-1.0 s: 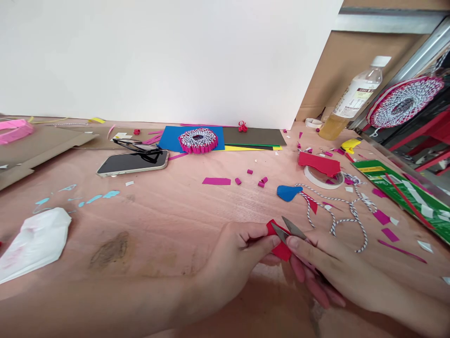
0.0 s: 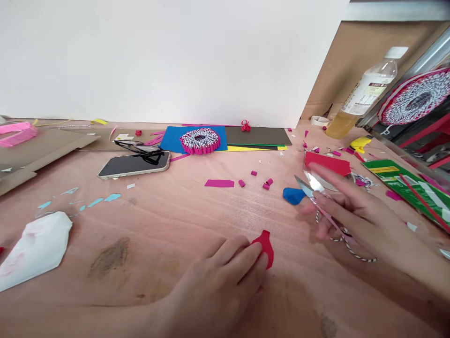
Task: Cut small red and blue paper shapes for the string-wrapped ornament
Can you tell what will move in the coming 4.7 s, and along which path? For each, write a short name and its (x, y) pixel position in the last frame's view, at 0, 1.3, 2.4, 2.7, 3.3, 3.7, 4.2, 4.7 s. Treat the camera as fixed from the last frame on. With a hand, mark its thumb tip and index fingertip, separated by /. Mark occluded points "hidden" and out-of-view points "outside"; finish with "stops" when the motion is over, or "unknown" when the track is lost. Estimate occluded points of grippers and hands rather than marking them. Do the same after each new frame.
red paper cutout: (264, 250) (272, 247) (276, 245) (275, 245) (276, 244) (277, 244) (276, 244) (279, 247)
pink thread snips: (325, 207) (310, 242) (307, 221) (312, 225) (309, 222) (302, 215) (299, 212) (278, 207)
left hand: (262, 284)/(270, 262) (266, 294)/(287, 262) (265, 295)/(288, 261) (264, 298)/(287, 262) (263, 295)/(287, 260) stops
right hand: (316, 200)/(305, 179) (285, 246)/(288, 256) (285, 235)/(289, 249) (284, 237)/(293, 256) (285, 236)/(297, 255) (283, 234)/(299, 250) (283, 231)/(298, 249) (277, 231)/(302, 237)

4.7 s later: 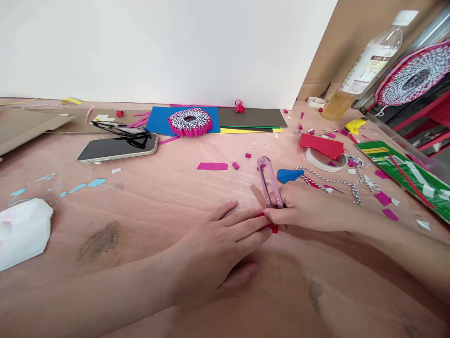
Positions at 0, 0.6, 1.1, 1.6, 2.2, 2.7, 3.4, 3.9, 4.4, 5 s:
red paper cutout: (270, 224) (263, 229) (265, 228) (256, 233) (246, 221) (253, 230) (247, 211) (232, 197) (227, 185) (227, 185)
blue paper cutout: (288, 175) (288, 175) (288, 175) (288, 175) (288, 175) (288, 175) (288, 175) (288, 175) (288, 175) (273, 245)
pink thread snips: (270, 187) (252, 195) (249, 196) (284, 163) (297, 190) stops
left hand: (255, 267)/(276, 238) (251, 259)/(264, 230) (248, 256)/(259, 231) (249, 243)/(252, 245) (247, 219)/(244, 216) (254, 230)/(251, 224) (248, 212)/(240, 207) (231, 201)/(237, 184) (243, 253)/(264, 248) (263, 283)/(290, 268)
right hand: (268, 211)/(292, 215) (261, 215)/(275, 220) (257, 213)/(281, 222) (280, 179)/(303, 193) (256, 207)/(251, 211) (261, 212)/(260, 216) (307, 327)/(285, 315) (296, 160)/(294, 161) (293, 174)/(294, 177) (274, 211)/(275, 218)

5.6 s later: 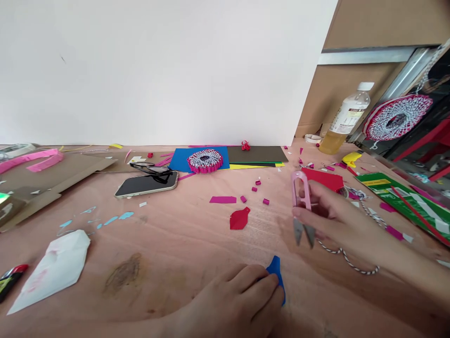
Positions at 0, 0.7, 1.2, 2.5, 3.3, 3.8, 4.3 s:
blue paper cutout: (276, 274) (278, 272) (279, 269) (279, 274) (266, 270) (253, 244) (255, 252)
pink thread snips: (302, 207) (298, 234) (299, 226) (299, 247) (301, 216) (345, 277) (323, 294)
left hand: (272, 315)/(286, 298) (285, 336)/(287, 288) outside/(289, 287) outside/(291, 288) (273, 286)/(272, 280) (268, 235)/(263, 239) (271, 244)/(269, 246)
right hand: (292, 212)/(297, 214) (281, 226)/(286, 237) (284, 221)/(283, 229) (277, 252)/(287, 259) (286, 210)/(286, 221) (315, 249)/(304, 251) (305, 269)/(282, 270)

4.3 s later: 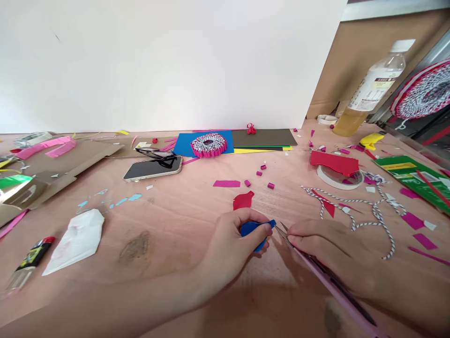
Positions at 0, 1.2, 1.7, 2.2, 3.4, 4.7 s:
blue paper cutout: (256, 233) (251, 234) (251, 234) (251, 236) (232, 199) hidden
pink thread snips: (323, 275) (321, 259) (322, 228) (321, 231) (293, 246) (290, 240)
left hand: (272, 226)/(270, 228) (268, 229)/(265, 233) (266, 228)/(265, 233) (268, 231)/(266, 237) (230, 178)/(242, 136) (246, 239)/(259, 191)
right hand: (306, 252)/(283, 251) (292, 242)/(284, 248) (295, 226)/(278, 231) (289, 231)/(273, 237) (286, 227)/(270, 223) (345, 159)/(340, 157)

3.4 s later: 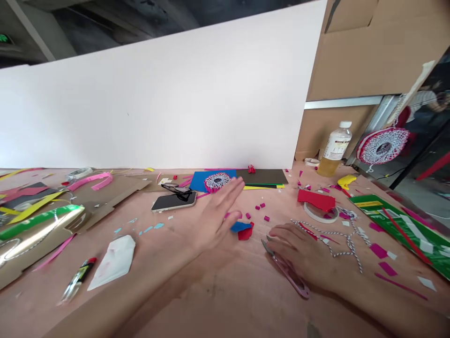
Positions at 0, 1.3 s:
left hand: (239, 213)/(246, 187) (249, 261)/(259, 222)
right hand: (279, 251)/(267, 248) (324, 198)/(321, 196)

